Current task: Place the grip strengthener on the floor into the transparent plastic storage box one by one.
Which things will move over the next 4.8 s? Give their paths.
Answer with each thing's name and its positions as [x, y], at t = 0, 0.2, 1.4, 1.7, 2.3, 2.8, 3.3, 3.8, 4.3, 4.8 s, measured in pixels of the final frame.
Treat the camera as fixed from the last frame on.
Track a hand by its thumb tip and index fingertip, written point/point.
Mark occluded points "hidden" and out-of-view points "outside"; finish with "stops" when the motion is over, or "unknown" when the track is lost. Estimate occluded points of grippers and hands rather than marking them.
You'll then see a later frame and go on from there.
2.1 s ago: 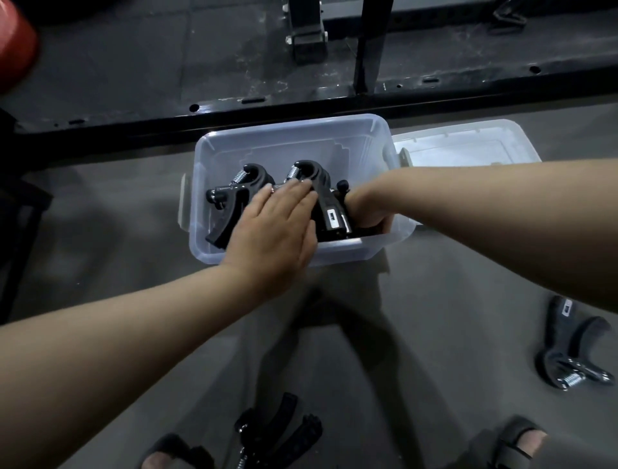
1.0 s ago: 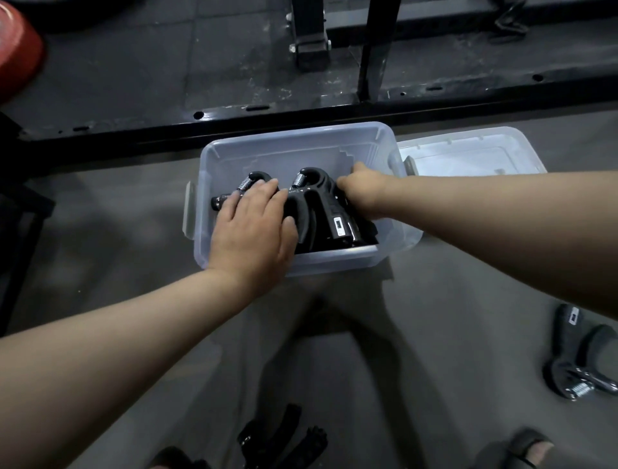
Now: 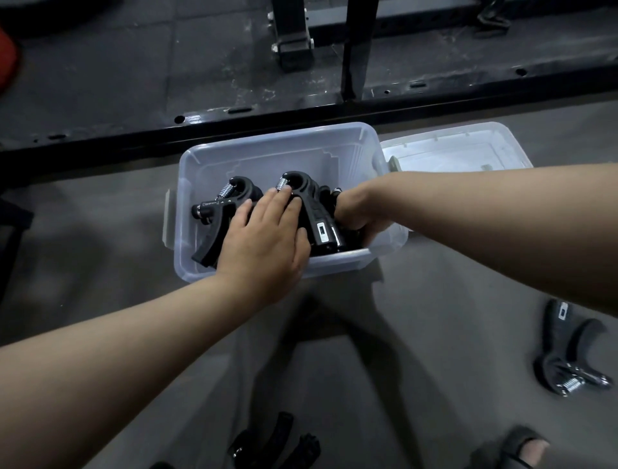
black grip strengthener: [343, 220] [339, 218] [343, 206] [348, 225] [340, 224] [337, 216] [337, 214] hidden hidden hidden
black grip strengthener: [569, 350] [569, 350] [569, 350] [569, 350] [569, 350] [569, 350] [569, 350] [569, 350] [570, 336] [488, 328]
left hand: [301, 230]/[291, 200] [301, 230]/[289, 201] [301, 231]/[290, 200] [301, 231]/[290, 200] [302, 231]/[290, 200] [303, 231]/[295, 194] [306, 232]/[299, 199] [387, 232]/[378, 200] [404, 230]/[389, 194] [400, 231]/[388, 195]
right hand: [337, 233]/[328, 243] [336, 232]/[326, 237] [352, 242]/[364, 252] [343, 216]/[348, 222] [337, 224]/[331, 236] [334, 234]/[328, 241] [348, 229]/[350, 231] [428, 303]/[416, 250] [540, 345]/[528, 324] [482, 345]/[437, 317]

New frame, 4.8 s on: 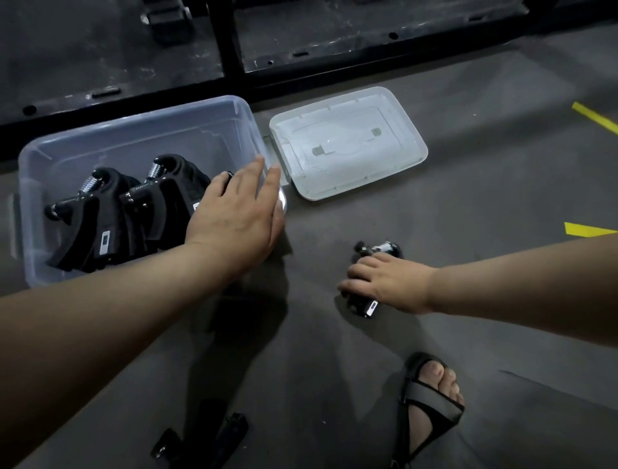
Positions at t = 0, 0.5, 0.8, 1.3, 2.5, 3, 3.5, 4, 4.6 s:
black grip strengthener: [371, 277] [348, 267] [338, 272] [327, 231] [201, 198] [208, 198] [216, 194] [212, 198] [209, 198]
left hand: [275, 201]/[264, 168] [275, 199]/[264, 166] [254, 209]/[245, 182] [212, 216]/[202, 188] [202, 210]/[198, 188] [195, 213]/[191, 186] stops
right hand: [379, 292]/[340, 276] [331, 297]/[366, 260] [327, 283]/[370, 251] [332, 237]/[332, 239] [234, 215]/[237, 216] [229, 208]/[227, 202] [231, 199]/[225, 186] [257, 208]/[245, 198] [250, 218]/[236, 167]

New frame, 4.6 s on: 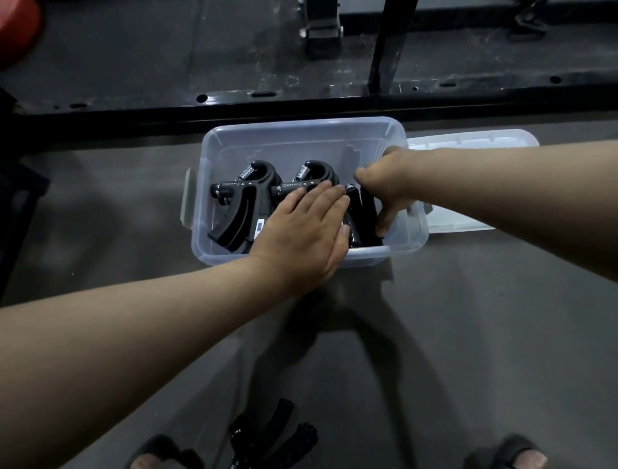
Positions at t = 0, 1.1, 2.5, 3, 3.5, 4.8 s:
right hand: [379, 239]/[375, 186] [373, 230]/[370, 213] [359, 192]/[358, 193] [351, 218]/[346, 181] [368, 218]/[367, 186] [358, 232]/[358, 221]

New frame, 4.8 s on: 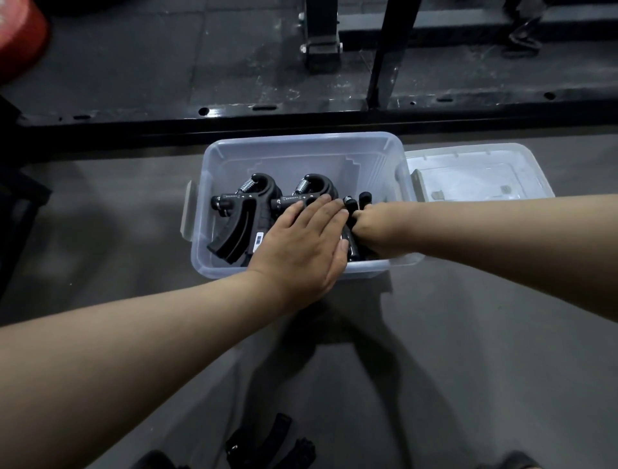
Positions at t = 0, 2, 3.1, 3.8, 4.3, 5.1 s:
black grip strengthener: [364, 222] [366, 231] [365, 234] [369, 243] stops
black grip strengthener: [268, 447] [268, 447] [268, 447] [268, 447] [249, 460] [295, 398]
left hand: [341, 239]/[335, 208] [341, 245]/[337, 214] [340, 243]/[336, 212] [283, 266]/[280, 224] [284, 265]/[277, 223] [291, 235]/[285, 211]
right hand: [357, 244]/[357, 233] [360, 198]/[365, 193] [377, 207]/[362, 201] [361, 286]/[365, 251] [280, 464]/[245, 440] [293, 423]/[292, 392]

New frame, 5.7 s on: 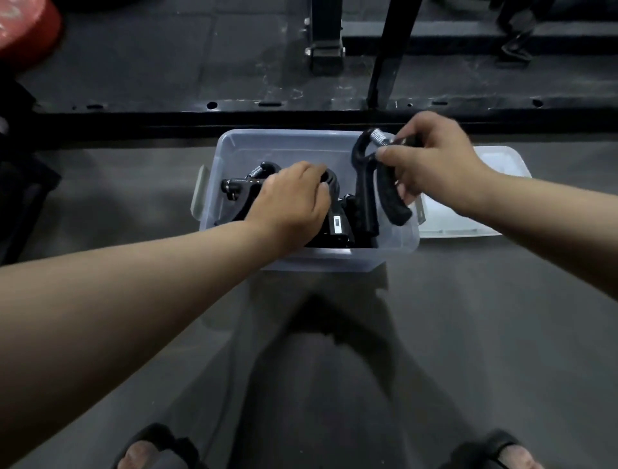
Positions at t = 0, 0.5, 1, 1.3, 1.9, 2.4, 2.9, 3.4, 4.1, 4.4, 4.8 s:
black grip strengthener: [365, 225] [365, 225] [365, 225] [365, 225] [365, 225] [369, 219] [368, 212] [367, 213] [371, 222] stops
black grip strengthener: [379, 176] [340, 184] [337, 180] [367, 202] [363, 192] [350, 207] [349, 206] [349, 204] [354, 212] stops
left hand: [323, 181]/[321, 174] [327, 173]/[329, 187] [333, 152]/[323, 176] [322, 181]/[326, 188] [356, 189]/[351, 174] [338, 209]/[333, 207] [343, 218]/[335, 200] [343, 206]/[337, 190] [349, 178]/[353, 172] [346, 188]/[348, 181] [345, 190]/[353, 184]
right hand: [380, 150]/[398, 142] [314, 146]/[336, 157] [337, 127]/[340, 156] [368, 154]/[366, 178] [348, 150]/[374, 160] [363, 191]/[364, 203] [370, 232]/[379, 219] [362, 238]/[371, 232] [398, 214]/[391, 206] [372, 197]/[356, 184] [373, 199]/[369, 193]

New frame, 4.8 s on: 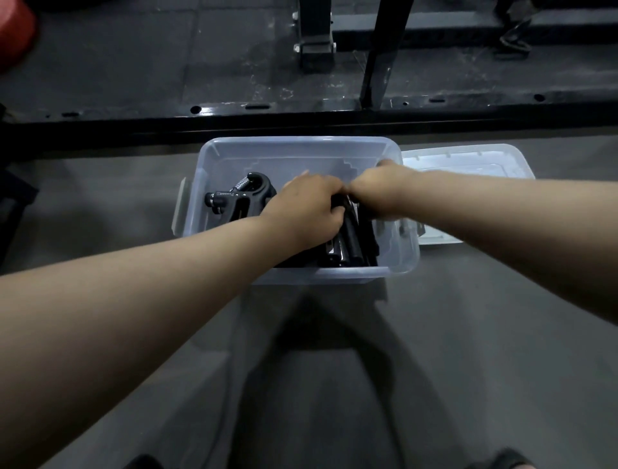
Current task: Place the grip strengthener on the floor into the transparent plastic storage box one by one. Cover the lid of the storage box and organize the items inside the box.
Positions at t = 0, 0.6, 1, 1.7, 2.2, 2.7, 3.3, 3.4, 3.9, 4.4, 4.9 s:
black grip strengthener: [369, 234] [365, 231] [365, 230] [366, 229] [367, 235] [366, 240] [377, 221] stops
white plastic box lid: [468, 174] [468, 174] [468, 174] [468, 174] [468, 174] [468, 174] [468, 174] [468, 174] [468, 174] [513, 183] [525, 170]
left hand: [338, 202]/[347, 195] [330, 208]/[325, 189] [338, 223]/[335, 191] [338, 231]/[336, 193] [336, 242]/[330, 202] [296, 231]/[283, 198] [293, 234]/[279, 198] [296, 231]/[283, 199] [316, 227]/[301, 198] stops
right hand: [369, 209]/[365, 201] [365, 249]/[377, 219] [367, 246]/[374, 226] [375, 244]/[376, 241] [375, 227]/[375, 230] [346, 218]/[358, 214] [317, 232]/[342, 185] [328, 224]/[346, 184] [432, 213]/[427, 194] [387, 232]/[396, 232] [419, 200]/[424, 190]

